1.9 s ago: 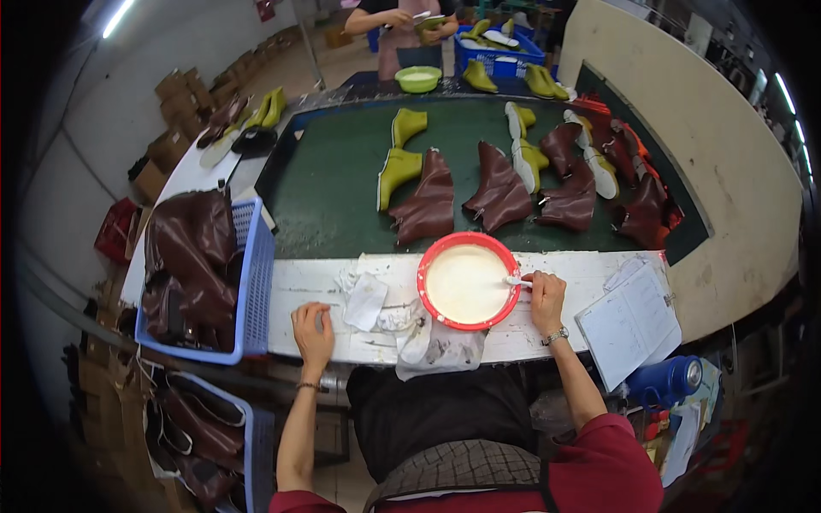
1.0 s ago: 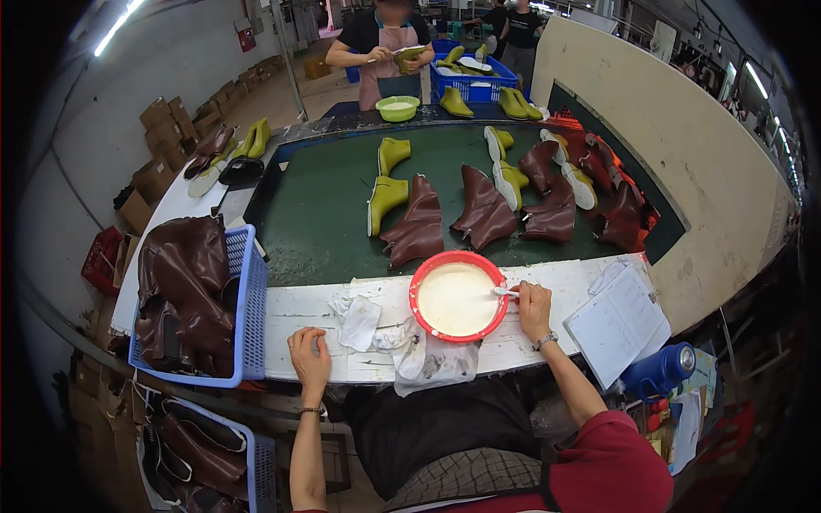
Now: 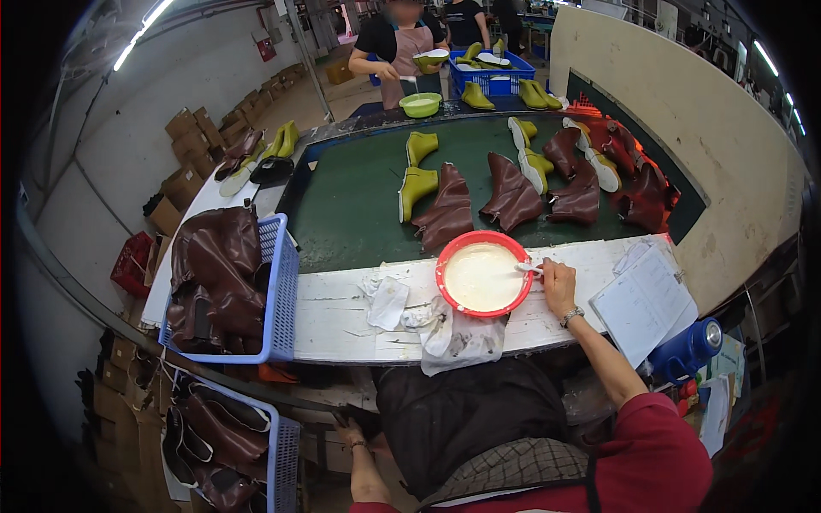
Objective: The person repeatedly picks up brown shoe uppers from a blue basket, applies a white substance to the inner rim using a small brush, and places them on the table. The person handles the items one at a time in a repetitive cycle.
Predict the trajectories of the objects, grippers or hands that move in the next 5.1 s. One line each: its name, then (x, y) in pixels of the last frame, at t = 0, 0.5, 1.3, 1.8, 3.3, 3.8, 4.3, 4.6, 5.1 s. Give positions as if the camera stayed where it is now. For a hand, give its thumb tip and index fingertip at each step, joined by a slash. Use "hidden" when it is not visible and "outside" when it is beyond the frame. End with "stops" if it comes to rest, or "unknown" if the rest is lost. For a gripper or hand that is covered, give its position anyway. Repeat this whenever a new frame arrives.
brown leather boot upper: (224, 285) (224, 285) (224, 285) (224, 285) (224, 285) (224, 285) (224, 285) (197, 277) (233, 278)
small dark leather piece: (361, 419) (351, 401) outside hidden hidden hidden hidden hidden hidden
left hand: (349, 415)/(335, 416) (346, 410)/(332, 406) (227, 492)/(225, 500) (242, 304)/(211, 297) (264, 302)/(225, 294) (253, 305)/(217, 296) (244, 311)/(215, 302) (218, 315)/(196, 304) (228, 321)/(208, 307)
right hand: (546, 261)/(541, 271) (554, 253)/(547, 267) (537, 273)/(531, 282) (534, 280)/(528, 291) (570, 267)/(563, 267) (562, 268)/(554, 265) (558, 269)/(549, 267) (555, 269)/(546, 267) (586, 243)/(575, 232)

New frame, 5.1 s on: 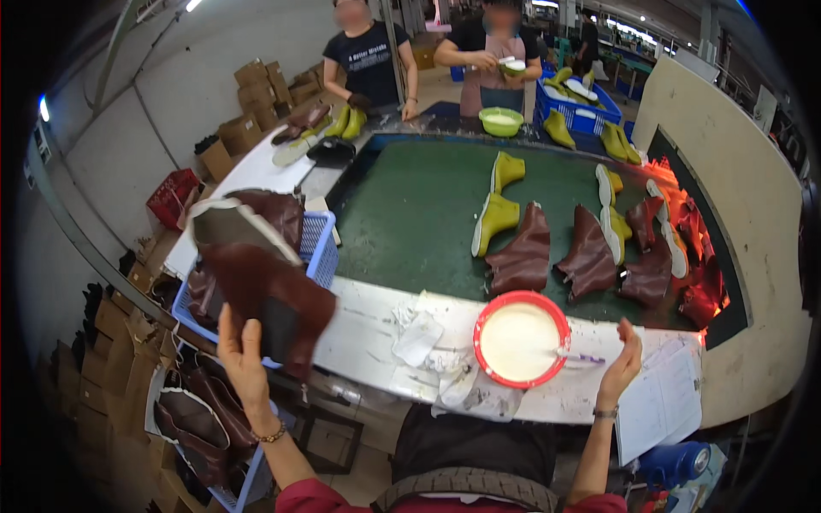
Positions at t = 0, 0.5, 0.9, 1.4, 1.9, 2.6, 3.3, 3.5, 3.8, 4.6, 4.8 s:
brown leather boot upper: (263, 282) (406, 349) (416, 358) (432, 382) (425, 413) (386, 389) (368, 342) stops
left hand: (249, 323)/(232, 300) (388, 367)/(382, 334) (438, 416)/(373, 321) (437, 404)/(404, 338) (393, 398)/(400, 376) (374, 375)/(372, 357) (360, 325)/(355, 321) (359, 322)/(354, 320) (352, 325)/(348, 315) (365, 326)/(357, 317) (356, 323)/(348, 311)
right hand: (630, 337)/(623, 320) (432, 377)/(438, 380) (419, 404)/(437, 398) (452, 367)/(449, 348) (445, 383)/(447, 357) (586, 335)/(589, 335) (624, 352)/(621, 354) (625, 352)/(619, 352) (623, 350)/(612, 350) (578, 363)/(584, 351) (580, 361)/(583, 351)

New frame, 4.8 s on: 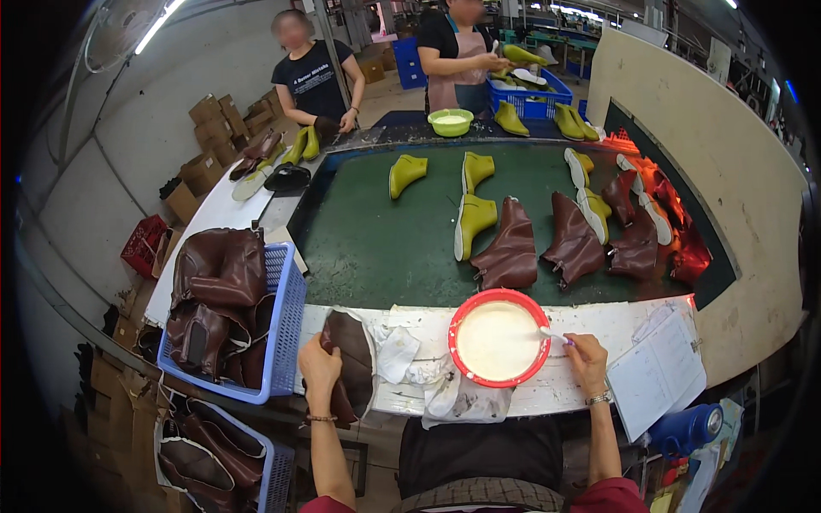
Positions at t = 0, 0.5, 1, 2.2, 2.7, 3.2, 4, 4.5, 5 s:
white and purple glue toothbrush: (557, 337) (539, 341) (518, 341) (550, 337) stops
brown leather boot upper: (348, 364) (394, 386) (439, 414) (359, 331) (362, 330) (344, 324) stops
left hand: (335, 349)/(325, 338) (386, 373)/(384, 360) (442, 394)/(449, 372) (369, 322)/(326, 294) (357, 380)/(337, 327) (356, 365)/(333, 338) (354, 365)/(330, 329) (360, 368)/(336, 335) (359, 366)/(333, 336)
right hand: (567, 348)/(568, 338) (553, 347)/(557, 339) (533, 342)/(530, 331) (564, 327)/(565, 340) (566, 328)/(566, 341) (561, 329)/(560, 339) (560, 332)/(558, 339) (567, 331)/(562, 340) (567, 330)/(560, 339)

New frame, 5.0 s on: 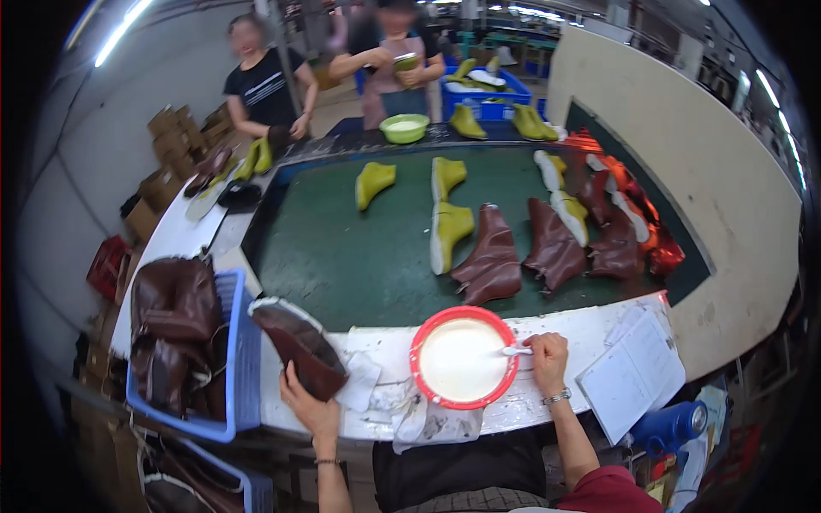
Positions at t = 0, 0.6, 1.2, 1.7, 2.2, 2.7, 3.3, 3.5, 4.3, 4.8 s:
white and purple glue toothbrush: (520, 350) (521, 335) (507, 358) (488, 344) (485, 355) (476, 371) (507, 356) (511, 328) (467, 402) (508, 347)
brown leather boot upper: (300, 348) (293, 347) (372, 338) (413, 355) (401, 338) (394, 322) (414, 338) (433, 359) (409, 326) (376, 382)
left hand: (322, 393)/(290, 365) (311, 392)/(276, 367) (356, 385)/(339, 355) (385, 402)/(366, 367) (386, 385)/(356, 355) (387, 360)/(351, 337) (382, 383)/(370, 352) (399, 398)/(382, 366) (394, 359)/(374, 337) (331, 404)/(319, 376)
right hand: (534, 338)/(527, 347) (533, 341)/(531, 336) (525, 359)/(528, 355) (507, 346)/(506, 336) (498, 354)/(499, 344) (498, 368)/(501, 356) (520, 357)/(521, 350) (522, 334)/(524, 323) (489, 399)/(488, 388) (516, 353)/(517, 345)

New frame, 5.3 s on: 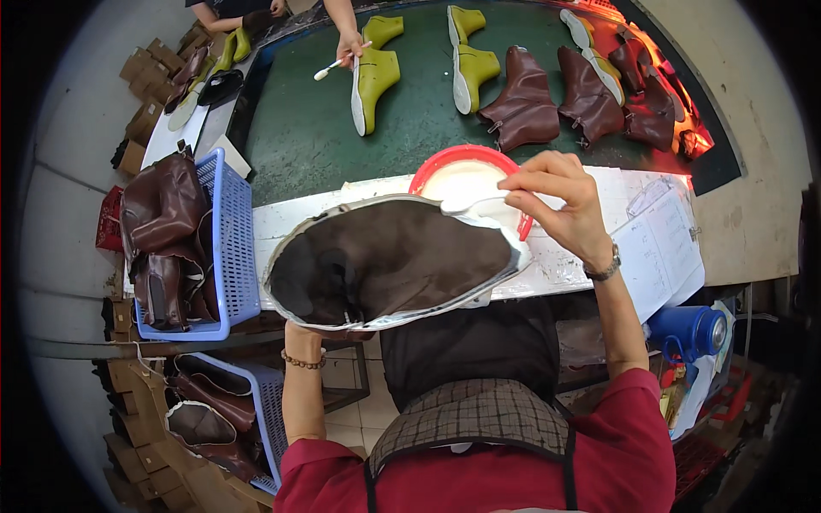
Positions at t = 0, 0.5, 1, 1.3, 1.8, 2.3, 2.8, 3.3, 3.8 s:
white and purple glue toothbrush: (490, 198) (464, 195) (478, 113) (542, 189) (524, 192) (519, 197) (548, 178) stops
brown leather boot upper: (391, 263) (440, 280) (400, 234) (324, 161) (455, 28) (503, 23) (520, 19) stops
left hand: (337, 278)/(330, 248) (394, 308)/(397, 281) (369, 310)/(397, 264) (332, 241)/(342, 222) (439, 67)/(438, 64) (486, 30)/(472, 24) (552, 124)/(568, 110) (516, 225)/(502, 208) (454, 295)/(452, 301)
right hand: (513, 199)/(511, 188) (491, 191)/(485, 176) (505, 126)/(501, 122) (556, 170)/(560, 187) (536, 169)/(546, 191) (532, 173)/(544, 194) (554, 163)/(553, 150) (443, 230)/(445, 186) (408, 363)/(401, 329)

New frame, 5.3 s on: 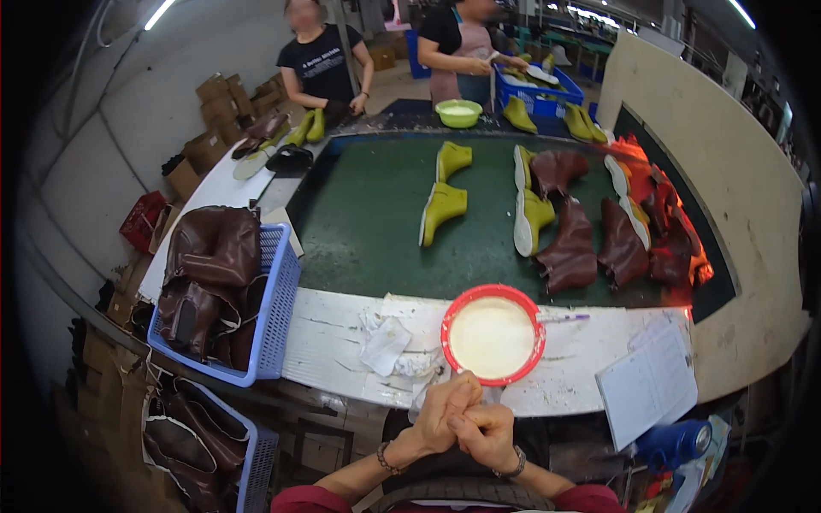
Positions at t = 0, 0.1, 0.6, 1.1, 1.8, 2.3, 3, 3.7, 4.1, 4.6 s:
brown leather boot upper: (226, 251) (226, 251) (226, 251) (226, 251) (227, 244) (238, 307) (404, 444) (400, 445) (377, 414) (411, 390)
left hand: (465, 386)/(469, 405) (471, 384)/(471, 403) (476, 384)/(473, 403) (391, 333)/(390, 338) (231, 246)/(218, 219) (253, 334)/(231, 305) (326, 425)/(352, 375) (353, 444)/(405, 413) (378, 410)/(378, 390) (407, 384)/(408, 366)
right hand: (450, 421)/(455, 442) (455, 420)/(459, 441) (468, 411)/(472, 438) (522, 373)/(515, 394) (585, 347)/(585, 350) (523, 364)/(494, 376) (452, 374)/(434, 357) (433, 399)/(417, 390) (570, 336)/(574, 314) (566, 323)/(565, 305)

